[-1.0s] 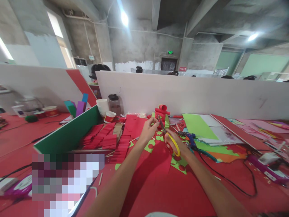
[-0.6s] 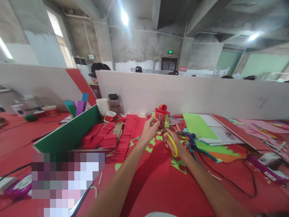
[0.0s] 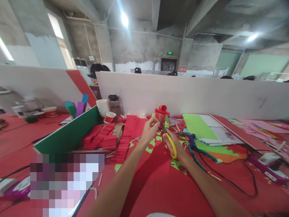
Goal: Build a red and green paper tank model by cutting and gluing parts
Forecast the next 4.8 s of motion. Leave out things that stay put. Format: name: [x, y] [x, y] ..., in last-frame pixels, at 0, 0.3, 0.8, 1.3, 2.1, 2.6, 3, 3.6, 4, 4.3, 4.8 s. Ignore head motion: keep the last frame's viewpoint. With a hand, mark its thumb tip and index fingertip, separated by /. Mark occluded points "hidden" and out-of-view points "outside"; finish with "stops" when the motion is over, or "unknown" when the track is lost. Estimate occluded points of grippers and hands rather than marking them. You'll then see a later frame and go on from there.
yellow-handled scissors: [167, 137] [167, 137] [175, 129] [174, 130] [176, 130] [176, 130] [176, 130] [174, 130] [170, 135] stops
small green paper star emblem: [159, 123] [159, 123] [165, 129] [165, 131] [165, 130] [166, 130] [165, 130] [162, 127] [156, 121] stops
left hand: [161, 123]/[158, 125] [161, 124]/[159, 125] [166, 131]/[164, 134] [165, 133]/[164, 135] [166, 132]/[165, 134] [165, 132]/[164, 134] [165, 132]/[164, 134] [163, 127]/[162, 130] [158, 123]/[157, 125] stops
right hand: [162, 136]/[161, 137] [162, 135]/[161, 136] [167, 131]/[170, 127] [167, 132]/[170, 127] [168, 131]/[171, 126] [168, 132]/[171, 126] [168, 132]/[171, 126] [167, 132]/[168, 129] [164, 137]/[164, 137] stops

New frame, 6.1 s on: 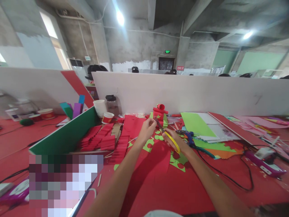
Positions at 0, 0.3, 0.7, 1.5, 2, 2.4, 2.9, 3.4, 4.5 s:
yellow-handled scissors: [167, 134] [167, 135] [166, 135] [166, 135] [166, 135] [167, 135] [164, 151] stops
small green paper star emblem: [155, 121] [155, 121] [155, 121] [155, 121] [155, 122] [156, 122] [162, 129] [164, 130] [165, 132]
left hand: [156, 122]/[156, 125] [157, 122]/[156, 125] [157, 122]/[155, 124] [157, 123]/[155, 124] [157, 123]/[155, 124] [158, 123]/[156, 124] [162, 129]/[160, 130] [165, 132]/[164, 134] [165, 133]/[164, 136]
right hand: [161, 136]/[162, 136] [161, 135]/[162, 136] [161, 134]/[163, 137] [161, 133]/[164, 137] [160, 134]/[163, 137] [162, 136]/[163, 134] [163, 138]/[164, 138] [166, 132]/[166, 133] [167, 135]/[167, 136]

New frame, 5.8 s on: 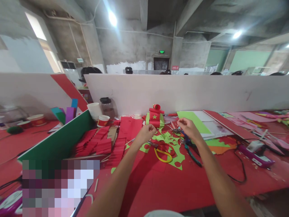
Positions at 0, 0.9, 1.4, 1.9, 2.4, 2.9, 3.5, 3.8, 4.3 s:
blue hot glue gun: [186, 138] [184, 129] [178, 115] [179, 119] [174, 126] stops
right hand: [177, 123]/[178, 124] [182, 134]/[190, 138] [181, 122]/[179, 120] [177, 123]/[174, 127] [170, 128]/[170, 129] [169, 129]/[170, 130] [169, 128]/[169, 129] [169, 129]/[171, 131] [169, 129]/[169, 129]

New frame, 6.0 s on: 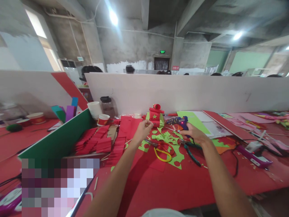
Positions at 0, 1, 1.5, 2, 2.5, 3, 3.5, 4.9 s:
blue hot glue gun: [181, 122] [179, 135] stops
red paper tank turret with barrel: [157, 109] [157, 109] [157, 109] [157, 108] [156, 113] [153, 115] hidden [156, 120]
red and green paper tank hull: [155, 119] [155, 119] [154, 119] [156, 119] [151, 122] [147, 124] [143, 126] [143, 126]
left hand: [154, 124]/[153, 127] [147, 122]/[147, 124] [145, 122]/[145, 124] [144, 121]/[144, 123] [140, 118]/[140, 120] [137, 117]/[137, 119] [138, 117]/[138, 119] [145, 119]/[144, 121]
right hand: [179, 131]/[182, 131] [170, 123]/[172, 122] [158, 119]/[160, 120] [162, 118]/[162, 119] [162, 119]/[163, 119] [151, 124]/[158, 115] unknown

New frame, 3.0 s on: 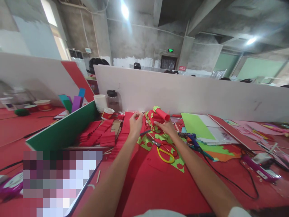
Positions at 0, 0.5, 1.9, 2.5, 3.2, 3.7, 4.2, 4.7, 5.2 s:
red paper tank turret with barrel: [159, 115] hidden [163, 121] [161, 121] [161, 122] [163, 122] [163, 123] stops
small green paper star emblem: hidden hidden [149, 116] [148, 119] [150, 119] [153, 117] [160, 116] [159, 118] [160, 119]
left hand: [144, 115]/[143, 117] [144, 114]/[144, 116] [151, 118]/[150, 120] [151, 117]/[151, 119] [154, 119]/[153, 120] [155, 119]/[156, 121] [154, 117]/[153, 117] [160, 118]/[157, 119] [159, 118]/[157, 118]

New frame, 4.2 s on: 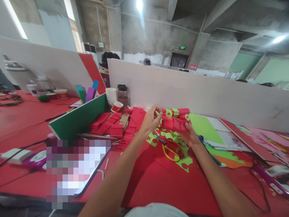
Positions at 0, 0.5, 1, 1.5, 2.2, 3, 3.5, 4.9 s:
red paper tank turret with barrel: [173, 120] [174, 122] [174, 122] [175, 121] [175, 121] [176, 122] [175, 122] [192, 114]
small green paper star emblem: [169, 113] [168, 116] [168, 116] [172, 115] [171, 115] [168, 118] [169, 117] [189, 102]
left hand: [163, 113]/[162, 114] [169, 116]/[166, 116] [168, 115]/[166, 115] [164, 112]/[163, 116] [164, 113]/[164, 118] [170, 116]/[167, 118] [167, 115]/[165, 115] [155, 122]/[157, 120]
right hand: [184, 123]/[180, 119] [183, 124]/[177, 121] [184, 124]/[177, 122] [187, 122]/[180, 121] [185, 124]/[182, 121] [185, 125]/[181, 123] [185, 124]/[180, 122] [203, 116]/[198, 113]

